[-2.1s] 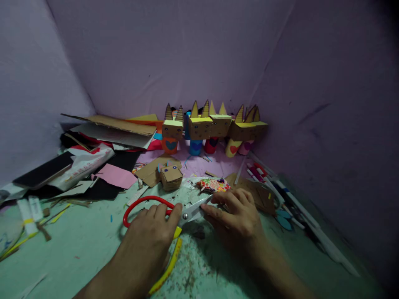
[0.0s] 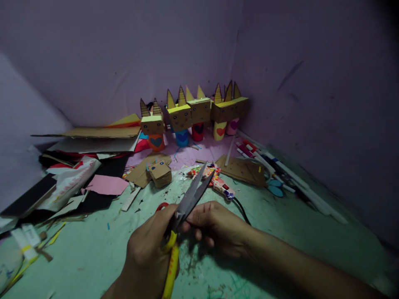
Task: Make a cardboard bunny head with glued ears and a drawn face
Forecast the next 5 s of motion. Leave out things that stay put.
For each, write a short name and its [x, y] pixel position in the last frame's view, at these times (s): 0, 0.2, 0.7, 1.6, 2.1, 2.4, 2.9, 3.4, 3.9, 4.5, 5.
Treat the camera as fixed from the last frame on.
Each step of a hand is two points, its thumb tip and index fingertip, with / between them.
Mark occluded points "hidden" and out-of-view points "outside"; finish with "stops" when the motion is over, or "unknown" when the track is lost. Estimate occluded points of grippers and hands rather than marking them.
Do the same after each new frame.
scissors with red and yellow handles: [176, 222] [177, 219] [169, 218] [155, 216] [155, 218] [160, 211] [179, 216] [180, 217] [179, 218] [178, 218] [152, 214]
left hand: [166, 232]/[182, 212] [169, 227]/[182, 213] [167, 220]/[174, 206] [178, 216]/[168, 206] [178, 219]/[170, 208] [171, 214]/[170, 201] [174, 235]/[184, 201] [167, 235]/[184, 202] [167, 234]/[184, 201] [171, 234]/[186, 203] [147, 232]/[156, 222]
right hand: [185, 220]/[184, 227] [184, 221]/[183, 227] [184, 227]/[171, 217] [177, 224]/[181, 226] [182, 223]/[183, 228] [186, 215]/[190, 217] [199, 205]/[201, 206] [203, 210]/[201, 211] [201, 210]/[200, 211] [197, 207]/[199, 216] [194, 198]/[198, 203]

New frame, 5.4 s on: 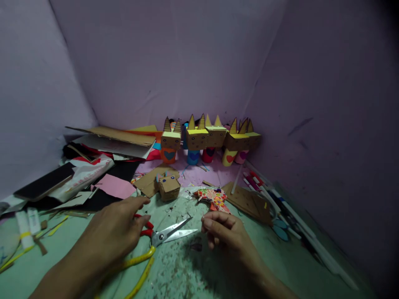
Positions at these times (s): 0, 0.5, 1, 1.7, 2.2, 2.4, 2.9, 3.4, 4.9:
cardboard bunny head with pink and blue ears: [168, 187] [169, 187] [170, 188] [188, 203] [194, 227] [195, 229] [196, 228] [192, 224] [181, 212]
colorful patterned hot glue gun: [213, 198] [213, 198] [213, 198] [213, 198] [213, 198] [213, 198] [213, 198] [215, 201] [219, 210]
left hand: [145, 215]/[150, 203] [172, 202]/[162, 173] [168, 200]/[162, 174] [177, 221]/[179, 194] [185, 247]/[194, 219] [180, 250]/[195, 219] [180, 249]/[193, 220] [180, 242]/[187, 213] [169, 232]/[171, 194]
right hand: [202, 218]/[202, 224] [202, 220]/[203, 225] [207, 219]/[205, 220] [211, 225]/[208, 228] [207, 225]/[203, 229] [207, 230]/[203, 236] [223, 200]/[223, 204] [215, 205]/[224, 218] [223, 231]/[220, 232]

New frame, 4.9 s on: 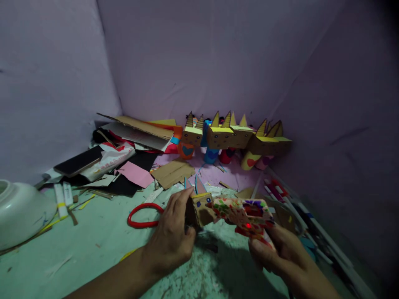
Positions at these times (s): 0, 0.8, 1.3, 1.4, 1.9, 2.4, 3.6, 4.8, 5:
cardboard bunny head with pink and blue ears: [199, 208] [201, 208] [201, 208] [202, 208] [202, 208] [201, 208] [207, 221] stops
colorful patterned hot glue gun: [243, 214] [238, 223] [238, 223] [238, 223] [239, 223] [239, 223] [232, 200] stops
left hand: [186, 226]/[193, 189] [186, 229]/[201, 194] [187, 229]/[203, 194] [187, 229]/[203, 195] [186, 229]/[202, 195] [186, 229]/[202, 195] [190, 234]/[200, 197] [192, 232]/[201, 197] [193, 232]/[202, 196]
right hand: [249, 238]/[243, 237] [246, 253]/[242, 236] [245, 251]/[240, 236] [247, 253]/[240, 236] [246, 251]/[240, 237] [247, 252]/[240, 237] [253, 210]/[252, 205] [232, 230]/[220, 215] [235, 228]/[222, 214]

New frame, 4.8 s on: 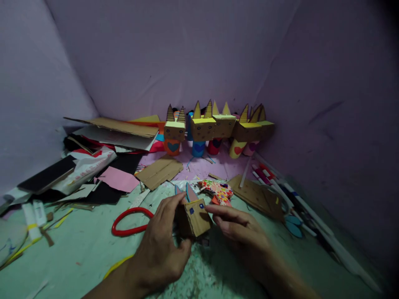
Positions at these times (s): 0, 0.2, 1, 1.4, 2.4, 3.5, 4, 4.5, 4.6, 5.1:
cardboard bunny head with pink and blue ears: [194, 218] [194, 217] [193, 219] [194, 218] [207, 215] [202, 220] [196, 218] [192, 211] stops
left hand: [181, 232]/[185, 196] [182, 232]/[186, 194] [183, 235]/[189, 198] [183, 235]/[189, 198] [183, 222]/[174, 187] [180, 212]/[175, 189] [193, 233]/[190, 202] [191, 226]/[185, 198] [192, 227]/[185, 198] [195, 229]/[187, 199]
right hand: [218, 224]/[206, 210] [220, 222]/[207, 209] [209, 238]/[196, 212] [210, 237]/[196, 211] [210, 225]/[213, 188] [204, 232]/[208, 190] [206, 233]/[206, 191] [237, 207]/[246, 234] [237, 205]/[248, 236] [222, 228]/[202, 216]

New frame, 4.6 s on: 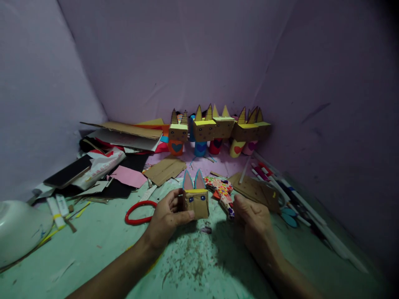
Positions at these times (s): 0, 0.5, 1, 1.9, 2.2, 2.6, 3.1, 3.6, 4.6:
cardboard bunny head with pink and blue ears: [196, 202] [197, 204] [202, 207] [203, 209] [202, 207] [202, 206] [201, 204] [204, 199] [195, 204]
left hand: [196, 213]/[189, 191] [199, 215]/[191, 192] [205, 221]/[191, 194] [206, 225]/[195, 196] [203, 225]/[191, 195] [202, 221]/[192, 194] [199, 213]/[195, 192] [156, 181]/[154, 184] [201, 211]/[198, 208]
right hand: [234, 194]/[245, 220] [222, 215]/[204, 203] [203, 210]/[211, 183] [204, 213]/[211, 183] [202, 212]/[210, 184] [208, 214]/[210, 187] [204, 220]/[206, 190] [207, 212]/[210, 188] [196, 226]/[206, 188]

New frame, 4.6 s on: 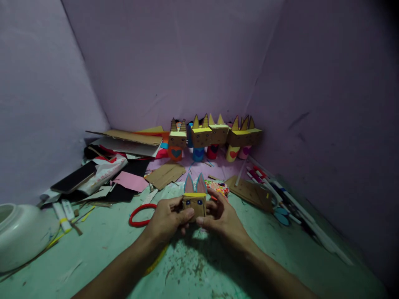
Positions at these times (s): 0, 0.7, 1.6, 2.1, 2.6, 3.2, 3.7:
cardboard bunny head with pink and blue ears: [195, 204] [198, 201] [175, 184] [149, 169] [165, 176] [172, 183] [197, 205]
colorful patterned hot glue gun: [217, 189] [217, 189] [217, 189] [217, 189] [220, 181] [222, 173] [226, 177]
left hand: [200, 210]/[198, 208] [184, 191]/[178, 207] [180, 193]/[174, 184] [152, 177]/[148, 171] [169, 185]/[162, 178] [178, 191]/[171, 181] [203, 217]/[198, 196]
right hand: [195, 224]/[204, 190] [203, 213]/[207, 188] [224, 216]/[227, 240] [231, 193]/[237, 187] [229, 199]/[228, 206] [227, 188]/[228, 189] [207, 206]/[201, 197]

